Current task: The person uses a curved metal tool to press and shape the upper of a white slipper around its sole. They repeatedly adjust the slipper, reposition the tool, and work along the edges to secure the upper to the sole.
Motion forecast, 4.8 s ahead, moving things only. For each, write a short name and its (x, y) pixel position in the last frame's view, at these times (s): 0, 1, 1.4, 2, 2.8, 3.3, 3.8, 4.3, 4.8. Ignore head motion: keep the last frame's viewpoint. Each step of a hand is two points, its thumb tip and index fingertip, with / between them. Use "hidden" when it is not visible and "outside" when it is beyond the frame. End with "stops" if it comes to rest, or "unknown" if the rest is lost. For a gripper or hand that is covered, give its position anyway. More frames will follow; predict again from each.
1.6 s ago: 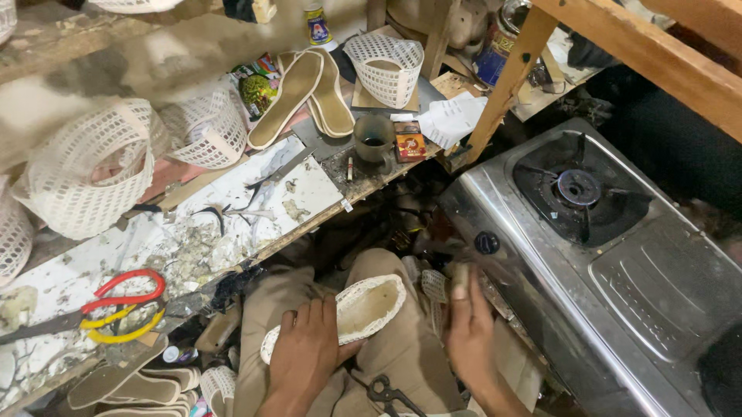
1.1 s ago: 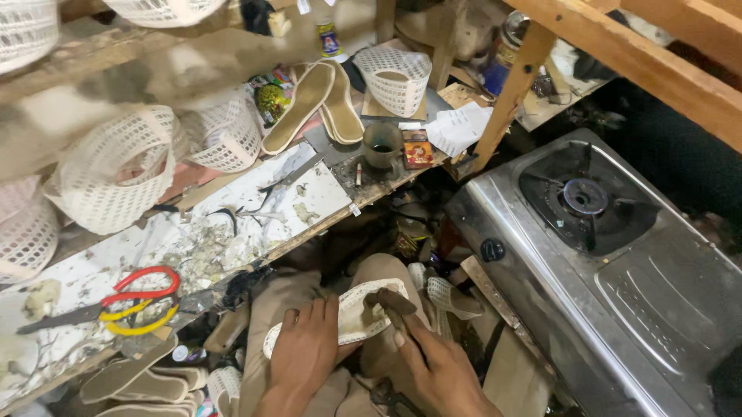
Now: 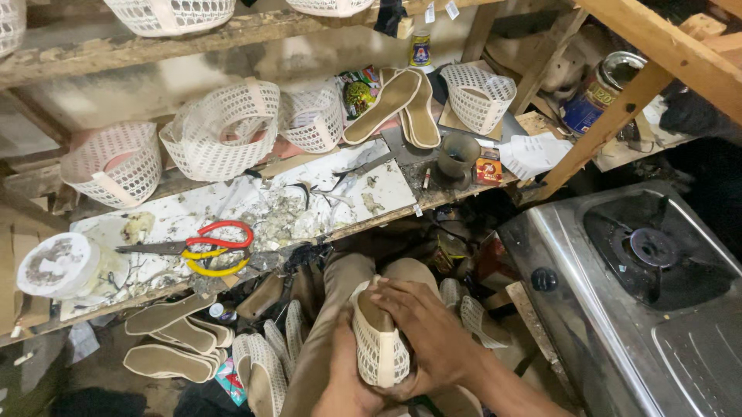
white mesh slipper: (378, 334) (374, 302) (406, 317) (393, 323) (395, 323) (391, 321) (374, 332) (379, 331) (381, 331)
black metal pincers: hidden (402, 406) (458, 371) (466, 317) (407, 206) (370, 170) (379, 179) stops
left hand: (350, 302)/(389, 292) (337, 295)/(396, 309) (399, 353)/(389, 295) (371, 356)/(358, 314) (363, 342)/(357, 310) (365, 340)/(356, 310) (291, 344)/(288, 333) (23, 278)/(5, 281) outside
right hand: (376, 388)/(373, 295) (427, 389)/(430, 384) (445, 385)/(451, 370) (485, 351)/(477, 314) (418, 229)/(420, 206) (378, 195)/(377, 167) (320, 272)/(314, 251) (373, 307)/(372, 296) (369, 311)/(369, 298)

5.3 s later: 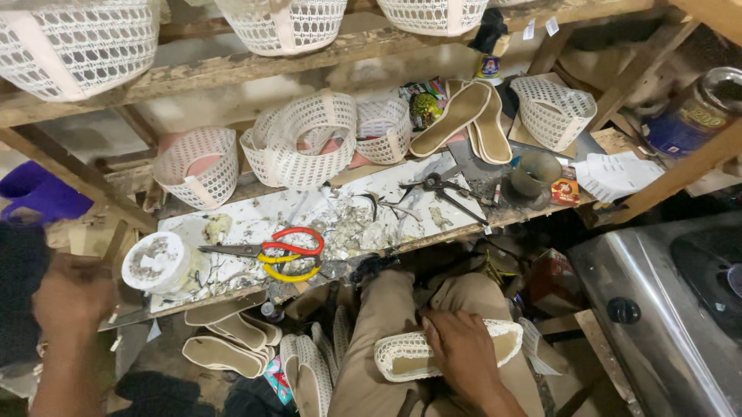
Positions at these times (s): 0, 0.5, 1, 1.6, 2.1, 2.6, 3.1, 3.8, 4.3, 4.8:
white mesh slipper: (441, 351) (443, 348) (457, 346) (448, 335) (446, 333) (449, 336) (449, 333) (454, 334) (469, 335) (476, 344)
cobbler's hammer: (411, 409) (411, 409) (411, 409) (411, 409) (411, 409) (411, 409) (411, 409) (502, 356) (498, 390) hidden
cardboard strip: (84, 273) (124, 286) (524, 308) outside (440, 335) (439, 344) (438, 337) (437, 338) (449, 337) hidden
left hand: (102, 257)/(91, 257) (156, 305)/(127, 303) (429, 376)/(425, 321) (414, 362)/(402, 315) (414, 361)/(399, 317) (410, 339)/(401, 317) (403, 330)/(393, 311) (404, 327)/(396, 304) (424, 335)/(429, 310) (458, 392)/(451, 342)
right hand: (427, 328)/(425, 315) (421, 328)/(421, 306) (539, 294)/(526, 283) outside (455, 330)/(458, 325) (469, 340)/(475, 342) (408, 410)/(423, 385) (511, 364)/(508, 349) (510, 372)/(509, 360) (494, 352)/(488, 337)

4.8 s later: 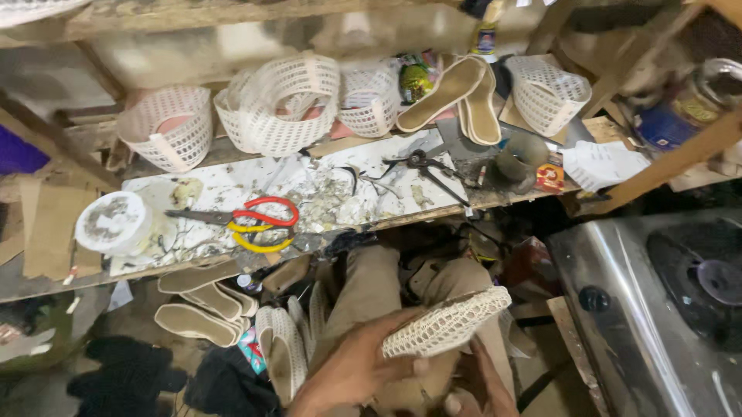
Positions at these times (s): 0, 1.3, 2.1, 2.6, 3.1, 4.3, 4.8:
white mesh slipper: (446, 323) (293, 336) (284, 348) stops
left hand: (427, 369)/(425, 321) (309, 386)/(298, 373) outside outside outside outside outside
right hand: (467, 332)/(463, 318) (338, 373)/(335, 359) outside outside/(266, 416) outside outside outside

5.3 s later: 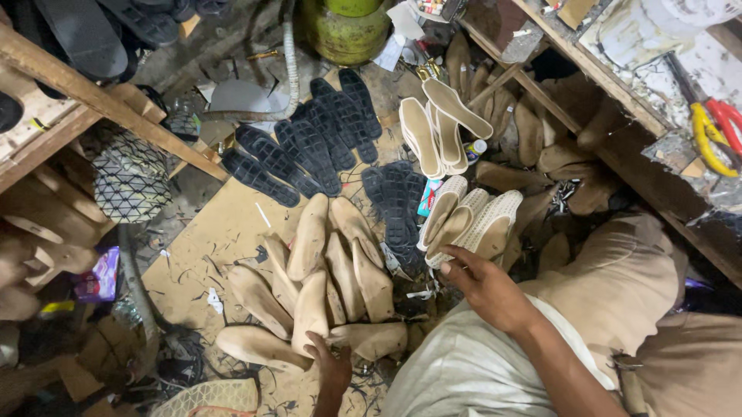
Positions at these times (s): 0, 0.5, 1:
left hand: (353, 317)/(296, 304) (260, 346)/(233, 343) (311, 251)/(275, 246)

